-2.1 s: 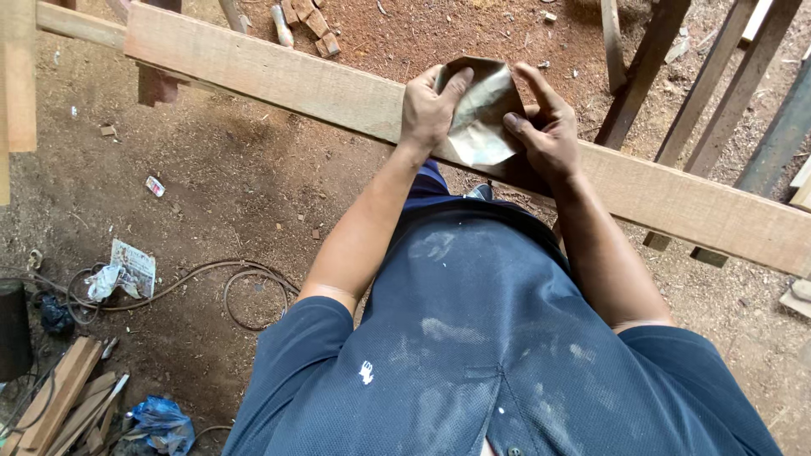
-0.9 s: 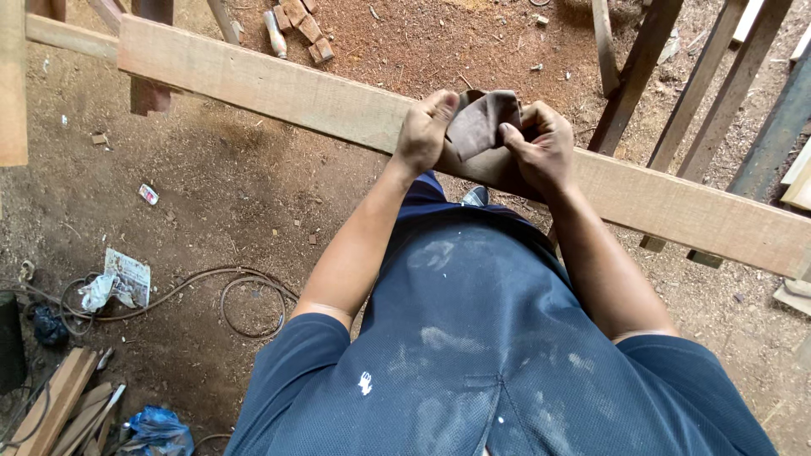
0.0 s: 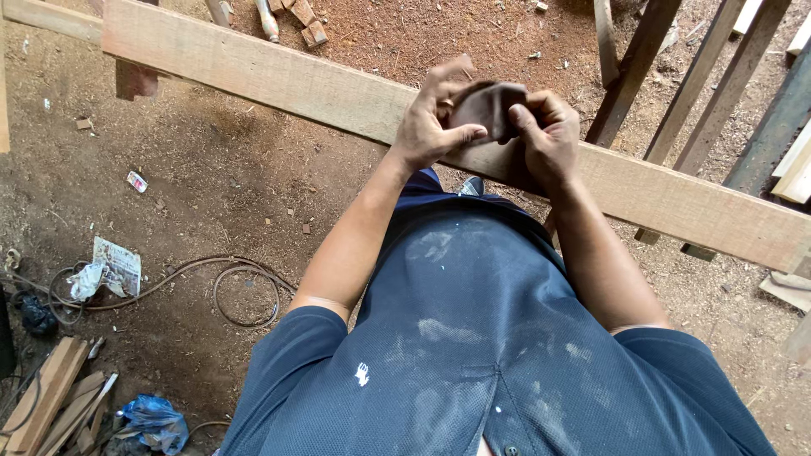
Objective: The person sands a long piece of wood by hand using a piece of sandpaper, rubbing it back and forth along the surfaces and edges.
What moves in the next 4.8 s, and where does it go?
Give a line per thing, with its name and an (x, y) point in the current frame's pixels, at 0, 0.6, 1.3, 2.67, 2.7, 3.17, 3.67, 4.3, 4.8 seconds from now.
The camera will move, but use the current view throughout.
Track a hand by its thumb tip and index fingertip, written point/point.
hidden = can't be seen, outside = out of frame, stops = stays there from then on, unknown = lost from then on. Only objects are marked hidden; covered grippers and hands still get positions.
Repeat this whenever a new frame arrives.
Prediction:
folded sandpaper: (487, 110) (495, 127) (494, 132) (406, 88) (350, 68) (384, 78) (349, 68) (186, 22) (278, 50)
left hand: (483, 132)/(468, 75) (478, 131)/(476, 109) (489, 120)/(478, 112) (394, 113)/(412, 110) (358, 99)/(376, 93) (369, 102)/(386, 93) (326, 89)/(342, 75) (215, 28)/(228, 9) (300, 74)/(325, 70)
right hand: (512, 109)/(513, 108) (511, 108)/(521, 114) (504, 111)/(527, 88) (514, 109)/(520, 89) (515, 108)/(521, 88) (514, 87)/(546, 98) (475, 72)/(501, 77) (477, 80)/(506, 98) (475, 81)/(504, 102)

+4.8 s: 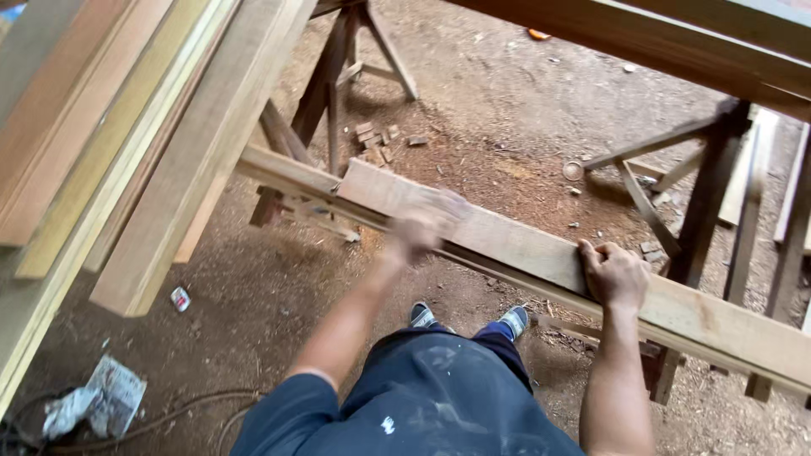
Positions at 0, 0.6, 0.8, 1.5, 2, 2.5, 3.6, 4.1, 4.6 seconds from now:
folded sandpaper: (446, 209) (428, 207) (384, 191) (479, 220) (484, 216) (438, 209) (557, 256) (542, 249) (694, 294)
left hand: (457, 226)/(473, 225) (428, 216)/(423, 223) (407, 212)/(404, 198) (470, 231)/(471, 216) (477, 230)/(477, 235) (441, 227)/(447, 229) (534, 222)/(539, 200) (522, 217)/(505, 214) (530, 250)/(530, 211)
right hand: (581, 243)/(597, 259) (584, 245)/(592, 259) (581, 240)/(591, 259) (602, 236)/(613, 258) (611, 243)/(617, 263) (604, 243)/(611, 266) (597, 258)/(623, 234) (538, 266)/(536, 242) (667, 286)/(663, 276)

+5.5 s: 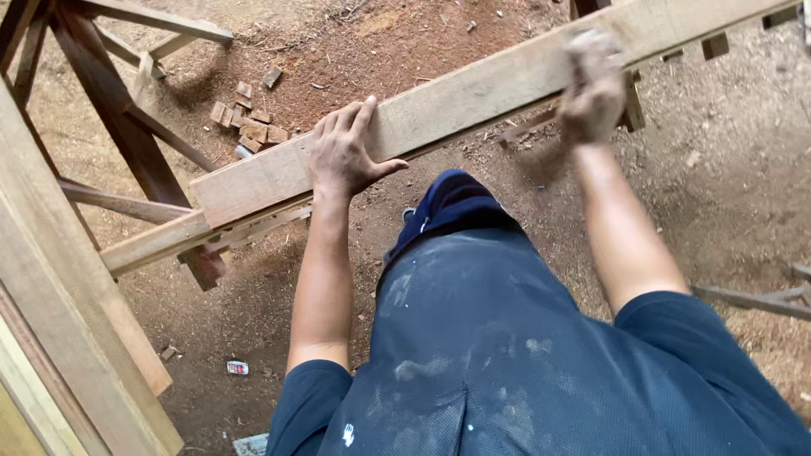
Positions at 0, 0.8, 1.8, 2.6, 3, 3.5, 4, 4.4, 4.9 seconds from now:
folded sandpaper: (590, 51) (483, 108) (611, 54) outside outside outside (756, 8) (737, 12) (731, 25)
left hand: (410, 169)/(370, 92) (468, 138)/(466, 60) (563, 92)/(532, 45) (586, 99)/(553, 20) (584, 101)/(555, 23) (588, 99)/(560, 19) (587, 96)/(562, 14) (585, 99)/(568, 11) (571, 96)/(572, 11)
right hand: (563, 60)/(557, 45) (505, 110)/(483, 103) (641, 42)/(612, 42) outside outside (738, 7)/outside (736, 23)/(742, 11) (724, 22)/(715, 19) (719, 30)/(721, 34)

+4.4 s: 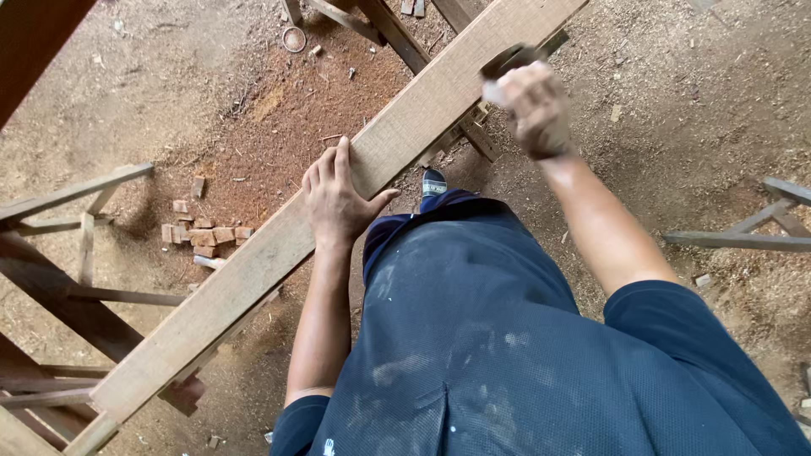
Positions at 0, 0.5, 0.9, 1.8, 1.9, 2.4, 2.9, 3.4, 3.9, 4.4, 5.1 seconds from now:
folded sandpaper: (507, 71) (517, 73) (507, 78) (487, 52) (484, 47) outside (523, 117) (363, 157) (336, 159) (336, 172) (208, 292)
pale wooden plank: (361, 165) (361, 165) (361, 165) (361, 165) (361, 165) (361, 165) (371, 202) (130, 347) (91, 440) outside outside
left hand: (399, 195)/(340, 137) (388, 193)/(344, 134) (390, 192)/(344, 134) (394, 201)/(344, 139) (397, 206)/(346, 142) (340, 233)/(307, 225) (349, 249)/(307, 204) (160, 361)/(30, 398) unknown
right hand: (504, 79)/(494, 79) (511, 79)/(518, 79) (497, 90)/(503, 88) (582, 37)/(549, 48) (510, 44)/(495, 46) outside (536, 86)/(521, 84) (338, 140)/(358, 132) (330, 156)/(351, 160) (320, 157)/(339, 162) (277, 211)/(279, 210)

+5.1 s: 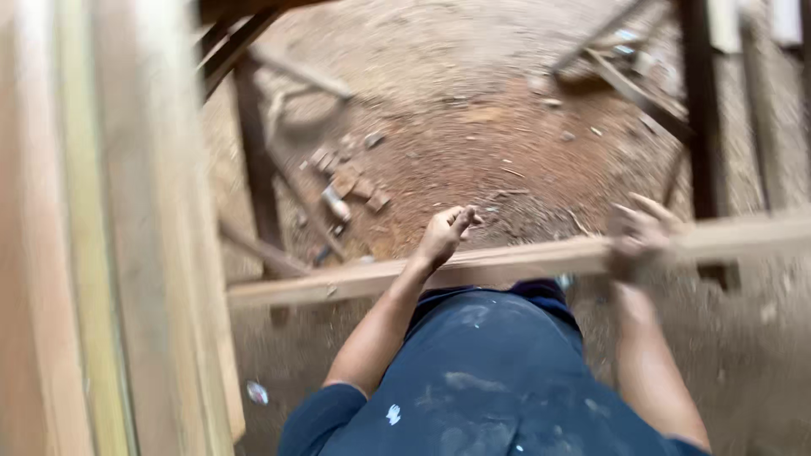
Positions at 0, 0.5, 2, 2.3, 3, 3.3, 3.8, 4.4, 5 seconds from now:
folded sandpaper: (466, 220) (497, 245) (428, 358) (413, 307) (418, 337) (410, 331) (476, 270) (508, 320) (469, 328)
rough reddish wooden plank: outside outside hidden (777, 25) (487, 219) (479, 226) (514, 277) (449, 263) (449, 263)
left hand: (464, 209)/(470, 222) (510, 215)/(508, 229) (429, 347)/(432, 360) (415, 296)/(417, 292) (424, 314)/(423, 324) (429, 313)/(388, 305) (492, 271)/(490, 254) (513, 304)/(531, 266) (464, 327)/(467, 272)
right hand: (631, 211)/(621, 210) (588, 269)/(614, 224) unknown

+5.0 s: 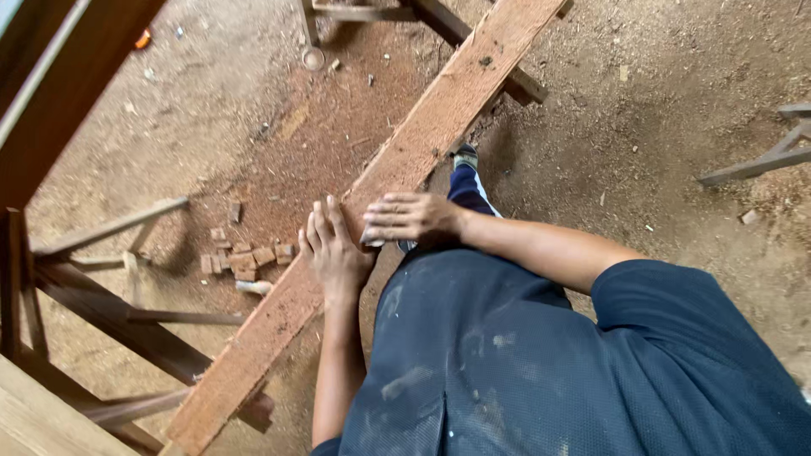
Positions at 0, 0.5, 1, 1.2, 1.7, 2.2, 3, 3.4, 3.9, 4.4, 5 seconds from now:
folded sandpaper: (374, 233) (389, 211) (393, 185) (479, 86) (521, 31) outside outside (504, 39) outside outside (478, 50)
left hand: (384, 236)/(327, 197) (391, 246)/(334, 200) (397, 250)/(330, 197) (395, 250)/(325, 198) (452, 179)/(404, 112) (477, 119)/(428, 65) (472, 116)/(423, 64) (473, 117)/(426, 59) (470, 122)/(424, 62) (469, 133)/(427, 60) (465, 132)/(424, 65)
right hand: (387, 225)/(369, 218) (406, 180)/(392, 174) (419, 148)/(401, 152) (484, 93)/(462, 103) (503, 28)/(493, 39) outside/(511, 18) outside outside/(523, 3) (541, 11)/(549, 22) (546, 16)/(551, 28) (507, 48)/(500, 61)

